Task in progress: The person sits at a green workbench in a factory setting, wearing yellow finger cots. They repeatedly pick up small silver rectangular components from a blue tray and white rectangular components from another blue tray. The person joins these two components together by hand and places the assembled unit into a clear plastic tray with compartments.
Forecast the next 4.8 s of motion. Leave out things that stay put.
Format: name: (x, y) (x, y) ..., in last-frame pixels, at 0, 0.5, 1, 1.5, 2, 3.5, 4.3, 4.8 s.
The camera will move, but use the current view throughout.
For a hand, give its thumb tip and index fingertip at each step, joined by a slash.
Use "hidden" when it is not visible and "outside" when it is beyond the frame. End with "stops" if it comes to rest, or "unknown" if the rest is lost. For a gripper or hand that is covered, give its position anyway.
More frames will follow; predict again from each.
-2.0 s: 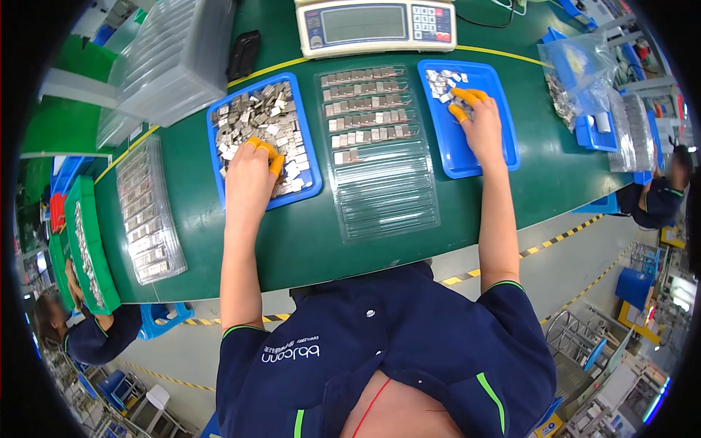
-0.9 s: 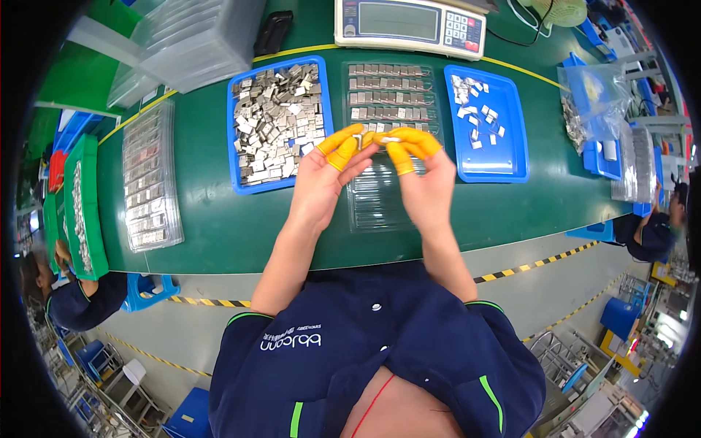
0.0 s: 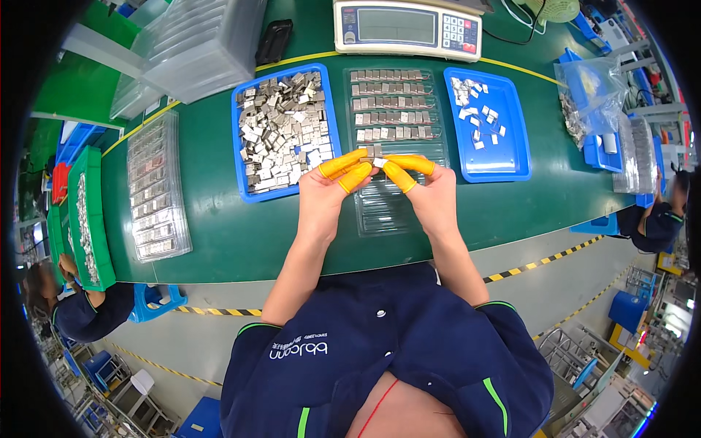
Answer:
silver metal shell: (369, 161) (382, 191) (375, 188) (385, 153) stops
white wired component: (380, 162) (389, 192) hidden hidden hidden hidden hidden hidden
silver metal shell: hidden hidden hidden hidden (313, 155) (376, 168) (391, 206) (396, 151)
white wired component: hidden hidden hidden hidden hidden (385, 166) (395, 206) hidden
left hand: (362, 170)/(363, 153) (371, 198)/(374, 181) (367, 195)/(367, 179) (288, 167)/(282, 154) (309, 161)/(304, 154) (370, 181)/(368, 162) (383, 211)/(383, 194) (312, 158)/(309, 143)
right hand: (390, 171)/(388, 159) (393, 195)/(389, 182) (384, 191)/(382, 181) (395, 158)/(396, 148) (482, 124)/(487, 114) (399, 171)/(399, 156) (393, 207)/(388, 198) (410, 155)/(407, 145)

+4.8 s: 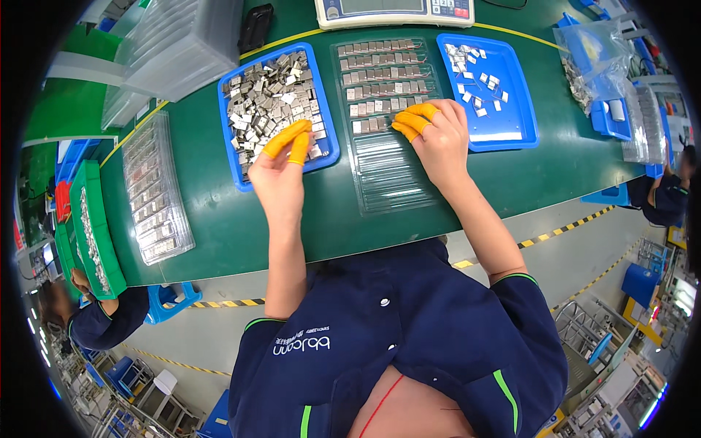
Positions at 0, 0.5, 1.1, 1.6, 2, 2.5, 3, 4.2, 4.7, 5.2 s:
silver metal shell: hidden hidden hidden (305, 126) (327, 128) (362, 144) (375, 154) (398, 121) stops
white wired component: hidden hidden hidden (461, 91) (404, 120) (369, 140) (379, 154) hidden hidden hidden
left hand: (305, 138)/(301, 124) (284, 139)/(276, 123) (301, 144)/(299, 129) (304, 137)/(298, 125) (320, 137)/(318, 124) (351, 153)/(350, 137) (361, 164)/(362, 149) (286, 153)/(271, 143) (295, 145)/(282, 139) (290, 149)/(280, 136)
right hand: (409, 126)/(405, 117) (427, 113)/(423, 98) (475, 80)/(470, 65) (467, 90)/(474, 71) (413, 127)/(408, 112) (380, 148)/(379, 136) (387, 166)/(384, 154) (432, 114)/(433, 106) (469, 86)/(468, 75) (465, 89)/(466, 77)

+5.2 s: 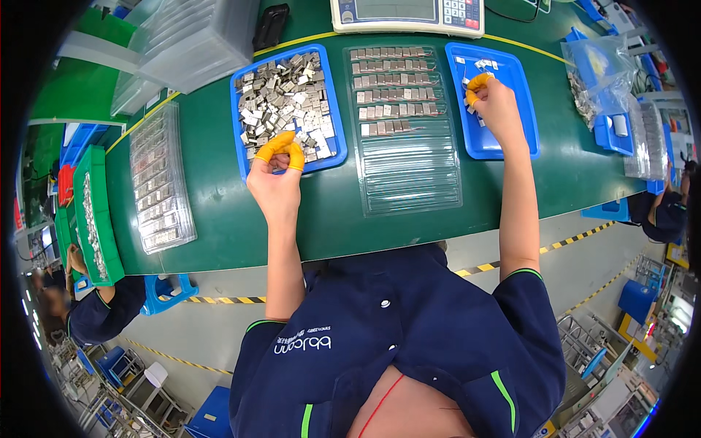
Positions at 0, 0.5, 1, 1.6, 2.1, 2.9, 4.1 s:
silver metal shell: (294, 139) (293, 136) (329, 131) (357, 147) (384, 180) (415, 126) (413, 125)
white wired component: (469, 89) (497, 89) (475, 101) (366, 149) (386, 182) hidden hidden
left hand: (297, 148)/(288, 134) (290, 144)/(282, 134) (320, 142)/(313, 126) (352, 156)/(346, 139) (367, 181)/(374, 168) (245, 158)/(240, 142) (309, 138)/(302, 129)
right hand: (471, 98)/(473, 87) (505, 99)/(507, 86) (478, 110)/(480, 98) (375, 154)/(371, 139) (385, 181)/(381, 169) (424, 133)/(422, 124) (504, 119)/(507, 108)

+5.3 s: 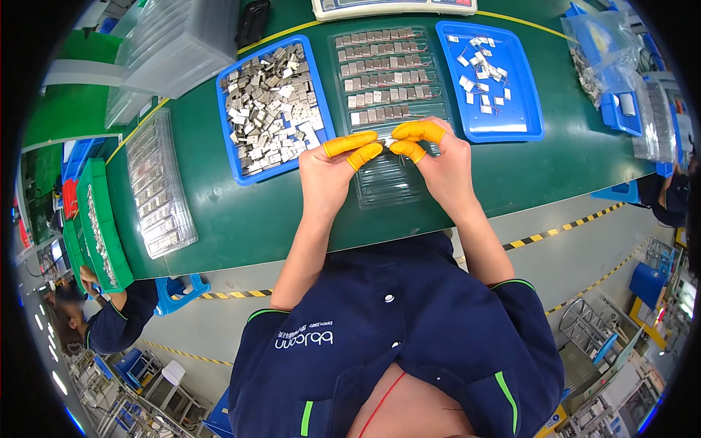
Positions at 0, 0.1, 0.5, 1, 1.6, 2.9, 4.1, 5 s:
silver metal shell: (380, 140) (384, 146) (399, 171) (393, 150) (414, 110) stops
white wired component: (390, 141) (392, 148) (405, 171) hidden hidden hidden hidden hidden
silver metal shell: hidden hidden hidden hidden hidden (296, 119) (385, 133) (398, 135)
white wired component: hidden hidden hidden hidden hidden (484, 97) (399, 134) hidden
left hand: (372, 151)/(370, 135) (374, 155)/(373, 141) (386, 172)/(390, 159) (385, 156)/(388, 143) (279, 147)/(272, 134) (292, 133)/(283, 113) (375, 140)/(374, 124) (393, 146)/(386, 130)
right hand: (400, 146)/(401, 133) (401, 150)/(405, 136) (402, 172)/(401, 152) (401, 160)/(402, 147) (441, 112)/(439, 100) (487, 109)/(495, 100) (411, 140)/(408, 123) (409, 146)/(413, 128)

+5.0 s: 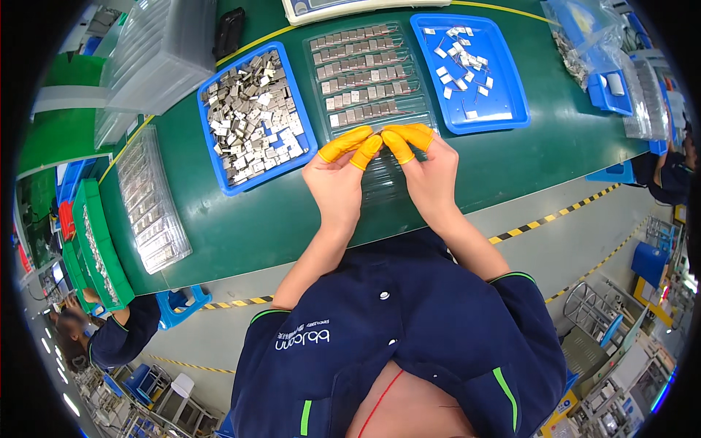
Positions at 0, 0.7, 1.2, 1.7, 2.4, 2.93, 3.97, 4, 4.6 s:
silver metal shell: (378, 132) (373, 133) (380, 139) (401, 104) stops
left hand: (373, 144)/(365, 129) (363, 145)/(361, 131) (370, 152)/(368, 135) (329, 156)/(327, 138) (355, 155)/(360, 129) (401, 154)/(396, 114) (401, 154)/(396, 113) (401, 154)/(396, 113) (279, 124)/(268, 102)
right hand: (390, 143)/(393, 125) (388, 147)/(385, 129) (393, 145)/(394, 132) (421, 109)/(409, 101) (425, 119)/(424, 103) (426, 116)/(424, 105) (428, 115)/(417, 106) (428, 115)/(417, 106) (477, 90)/(481, 74)

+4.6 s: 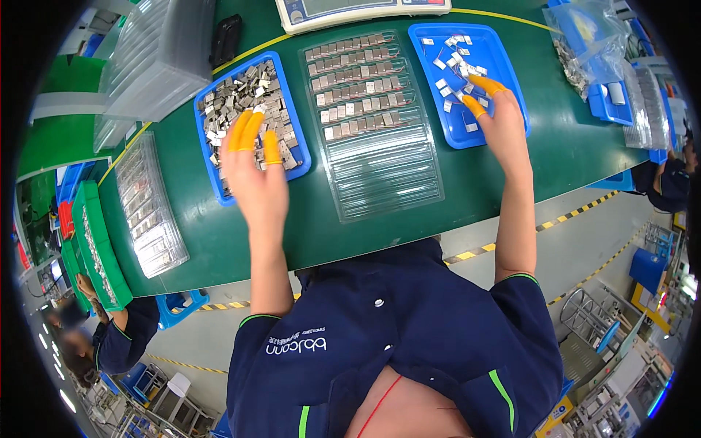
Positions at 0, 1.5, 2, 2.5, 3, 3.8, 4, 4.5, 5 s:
silver metal shell: hidden hidden (284, 157) (330, 166) (346, 174) (380, 192) (384, 199) (387, 188) (386, 172)
white wired component: hidden (478, 90) (457, 107) (374, 151) (358, 168) (388, 191) (390, 198) hidden hidden
left hand: (272, 139)/(260, 117) (278, 162)/(269, 147) (278, 166)/(274, 152) (326, 180)/(318, 164) (342, 186)/(336, 172) (368, 200)/(371, 180) (373, 198)/(371, 175) (377, 190)/(376, 172) (378, 175)/(377, 164)
right hand: (472, 101)/(477, 85) (478, 104)/(482, 87) (462, 120)/(464, 103) (384, 157)/(383, 139) (368, 175)/(366, 157) (389, 198)/(383, 176) (390, 204)/(386, 182) (393, 196)/(393, 180) (406, 182)/(406, 158)

